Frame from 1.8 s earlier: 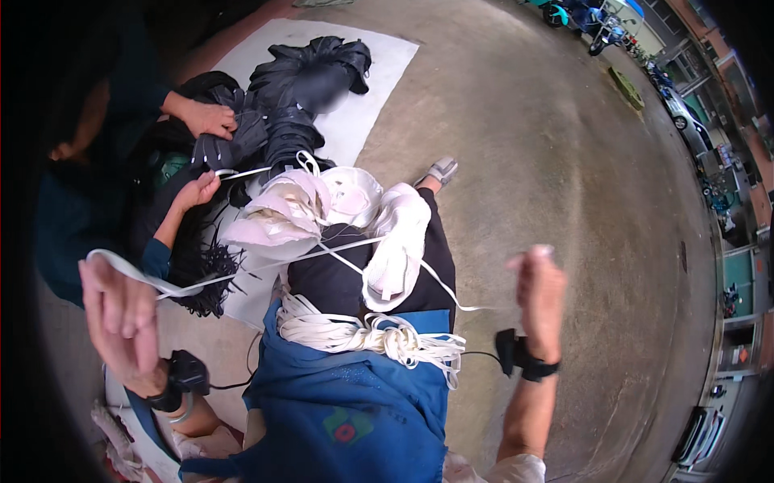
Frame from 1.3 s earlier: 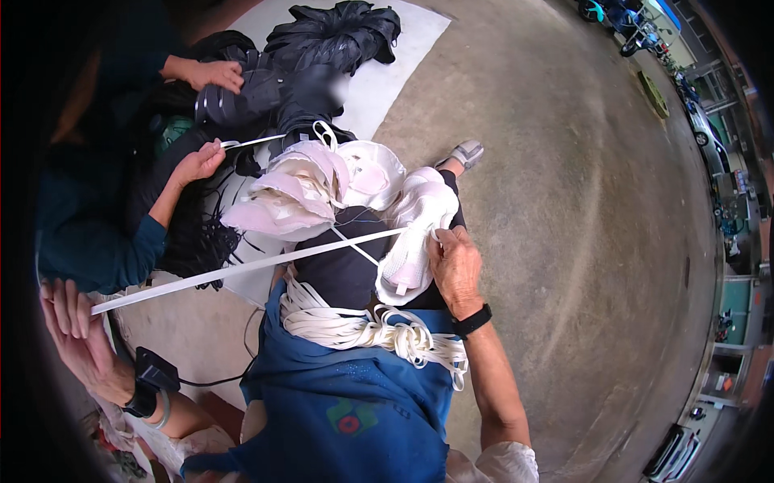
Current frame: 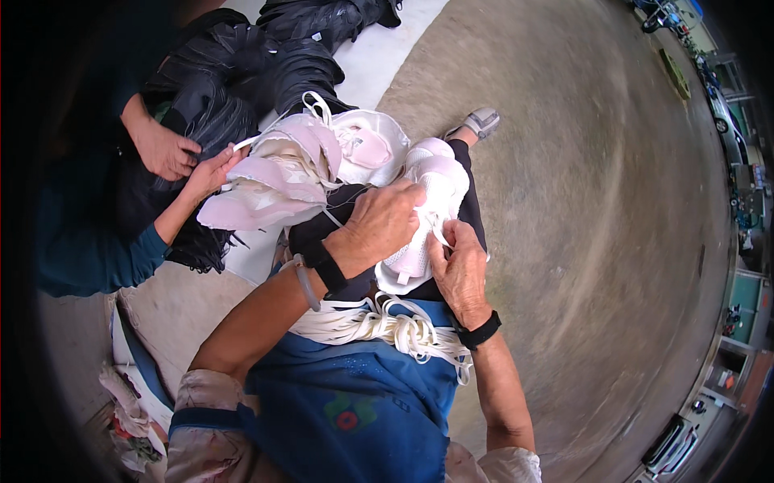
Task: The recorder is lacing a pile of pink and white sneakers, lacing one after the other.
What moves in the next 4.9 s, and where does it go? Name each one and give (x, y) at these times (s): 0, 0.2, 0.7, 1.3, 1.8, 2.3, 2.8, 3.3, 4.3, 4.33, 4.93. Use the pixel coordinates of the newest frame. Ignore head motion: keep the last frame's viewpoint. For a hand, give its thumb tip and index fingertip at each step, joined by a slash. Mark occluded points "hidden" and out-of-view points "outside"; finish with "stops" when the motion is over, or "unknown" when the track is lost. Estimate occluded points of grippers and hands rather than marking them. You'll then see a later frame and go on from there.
white flat shoelace: (435, 227) (435, 228) (431, 223) (429, 220) (429, 221) (430, 222) (429, 221) (429, 221) (452, 235) (450, 234) (427, 256)
left hand: (412, 213)/(414, 203) (409, 218)/(411, 209) (397, 215)/(397, 201) (399, 226)/(388, 218) (400, 204)/(404, 197) (402, 203)/(405, 199) (404, 205)/(401, 195) (397, 229)/(384, 220) (382, 244)/(384, 230) (386, 248)/(388, 238) (412, 267)/(417, 265)
right hand: (433, 239)/(447, 232) (435, 239)/(445, 231) (438, 237)/(445, 227) (439, 234)/(444, 225) (435, 237)/(444, 229) (438, 235)/(445, 229) (438, 235)/(445, 229) (437, 236)/(446, 230) (454, 239)/(455, 239) (451, 244)/(449, 245) (419, 277)/(399, 274)

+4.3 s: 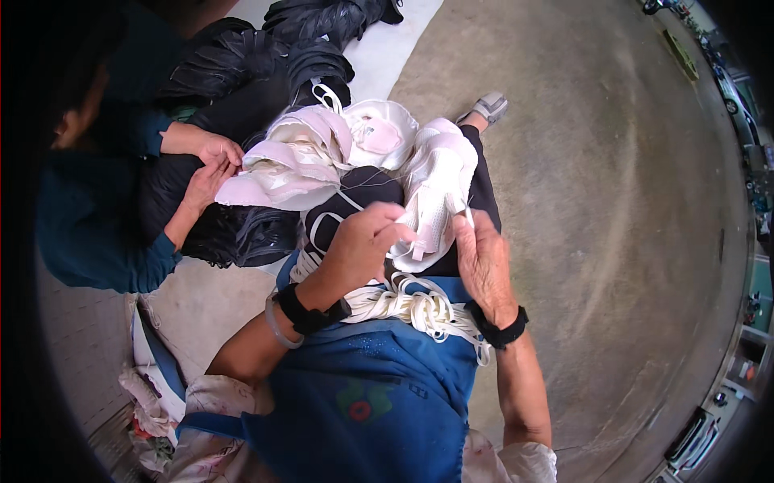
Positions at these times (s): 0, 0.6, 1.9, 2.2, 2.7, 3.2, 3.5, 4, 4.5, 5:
pink and white sneaker upper: (437, 193) (436, 187) (436, 189) (429, 188) (429, 188) (441, 188) (446, 186) (441, 178) (426, 174) (422, 177)
white flat shoelace: (462, 208) (438, 226) (440, 248) (450, 281) (461, 304) (468, 318) (425, 278) (422, 267) (431, 281) (426, 281)
left hand: (399, 223)/(402, 214) (423, 236)/(429, 237) (439, 268)/(432, 280) (449, 323)/(452, 311) (454, 233)/(460, 252) (424, 221)/(422, 223) (414, 223)/(397, 199) (412, 232)/(407, 218) (405, 238)/(404, 227) (392, 242)/(389, 232)
right hand: (463, 216)/(462, 220) (431, 246)/(411, 246) (448, 260)/(444, 251) (665, 342)/(651, 326) unknown

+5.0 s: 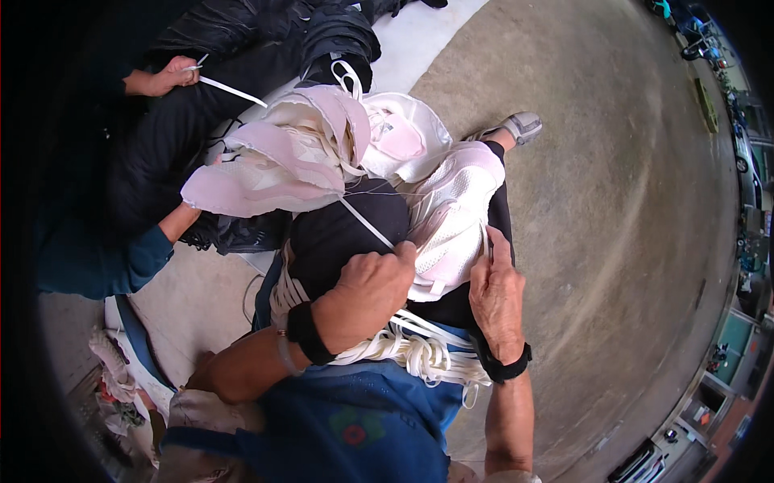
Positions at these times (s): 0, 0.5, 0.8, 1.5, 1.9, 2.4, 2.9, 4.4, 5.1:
pink and white sneaker upper: (453, 220) (452, 217) (445, 213) (438, 212) (454, 214) (464, 212) (478, 228) (475, 235) (484, 231)
white flat shoelace: (429, 326) (443, 333) (447, 295) (461, 278) (420, 273) (416, 289) (420, 298) (444, 245) (453, 271)
left hand: (397, 276)/(397, 264) (404, 309)/(412, 256) (415, 320)/(420, 264) (387, 304)/(406, 262) (396, 286)/(399, 260) (385, 315)/(400, 264) (403, 338)/(403, 327) (411, 255)/(410, 272) (439, 312)/(437, 310)
right hand: (488, 259)/(490, 231) (474, 271)/(487, 242) (467, 276)/(484, 262) (450, 273)/(468, 256) (433, 279)/(431, 245) (428, 276)/(426, 246) (440, 289)/(430, 293) (373, 375)/(369, 351) (412, 390)/(408, 365)

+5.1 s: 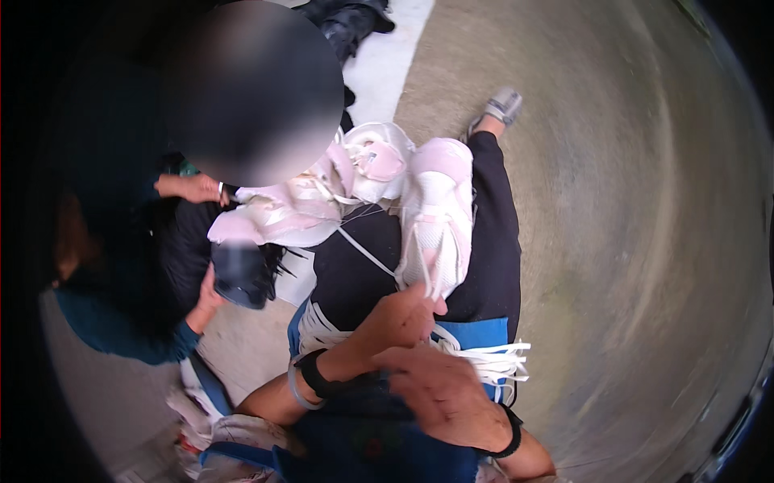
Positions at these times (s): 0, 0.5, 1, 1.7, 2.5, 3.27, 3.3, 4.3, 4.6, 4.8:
pink and white sneaker upper: (437, 217) (435, 216) (441, 216) (432, 201) (428, 220) (446, 222) (446, 221) (436, 220) (469, 211) (453, 212)
white flat shoelace: (429, 266) (453, 269) (477, 252) (432, 240) (436, 224) (473, 243) (474, 245) (416, 258) (425, 273) (427, 266)
left hand: (434, 309)/(438, 308) (460, 350)/(464, 329) (475, 366)/(475, 347) (423, 317)/(421, 274) (392, 301)/(385, 291) (419, 286)/(428, 235) (419, 286)/(428, 234) (400, 250)/(403, 239) (434, 262)/(461, 265) (442, 247)/(463, 264)
right hand: (396, 387)/(384, 361) (455, 283)/(462, 278) (492, 269)/(479, 282) (429, 255)/(445, 269) (434, 235)/(452, 259) (464, 271)/(483, 266) (465, 270)/(482, 265) (420, 280)/(415, 280) (394, 319)/(384, 321) (392, 329)/(382, 335)

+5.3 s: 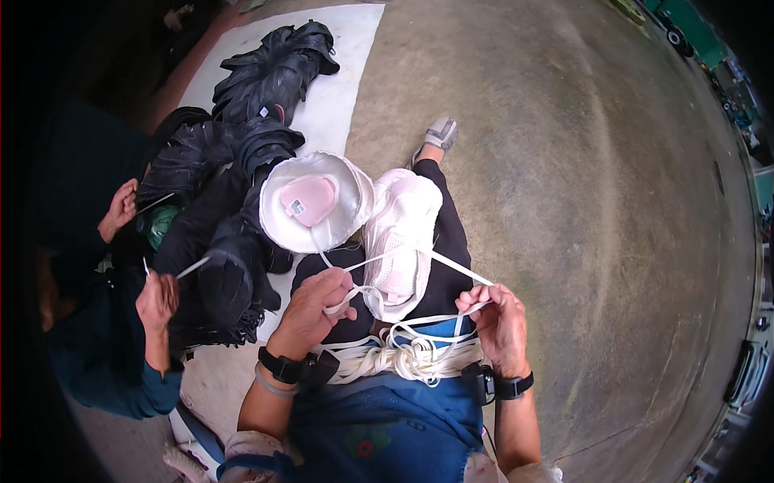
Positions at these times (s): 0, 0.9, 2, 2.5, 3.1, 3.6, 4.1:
white flat shoelace: (417, 250) (406, 295) (386, 252) (402, 249) (421, 255) (416, 253) (412, 247)
left hand: (336, 272)/(349, 283) (406, 324)/(431, 356) (101, 368)/(99, 359) (358, 279)/(356, 252) (380, 288)/(371, 277) (357, 288)/(352, 283) (344, 254)/(348, 241)
right hand: (493, 286)/(483, 297) (404, 298)/(401, 270) (662, 302)/(657, 304) (442, 265)/(443, 249) (447, 265)/(442, 279) (464, 260)/(466, 271) (485, 235)/(482, 238)

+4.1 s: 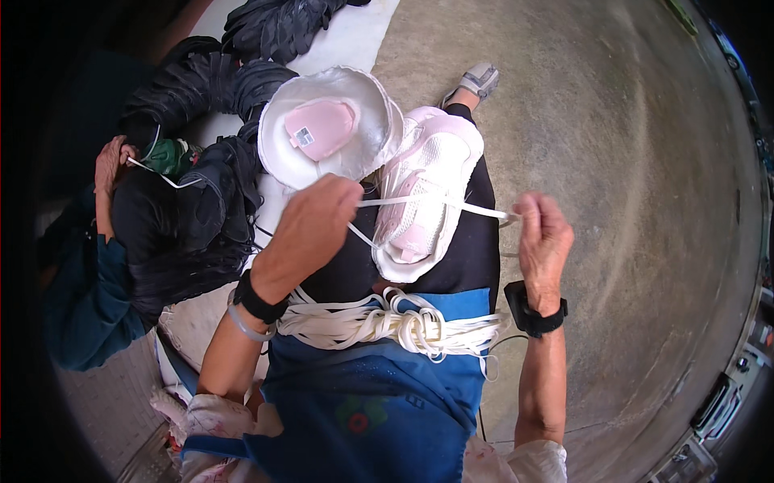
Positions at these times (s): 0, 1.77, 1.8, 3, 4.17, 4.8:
white flat shoelace: (435, 200) (426, 190) (425, 189) (436, 195) (431, 187) (424, 184)
left hand: (352, 199)/(359, 184) (389, 199)/(386, 196) (390, 197)/(386, 193) (407, 182)/(399, 179) (406, 183)/(400, 180) (401, 180)/(395, 179)
right hand: (521, 200)/(515, 203) (466, 209)/(464, 205) (465, 208)/(463, 205) (438, 226)/(464, 202) (450, 223)/(451, 203) (421, 214)/(428, 208)

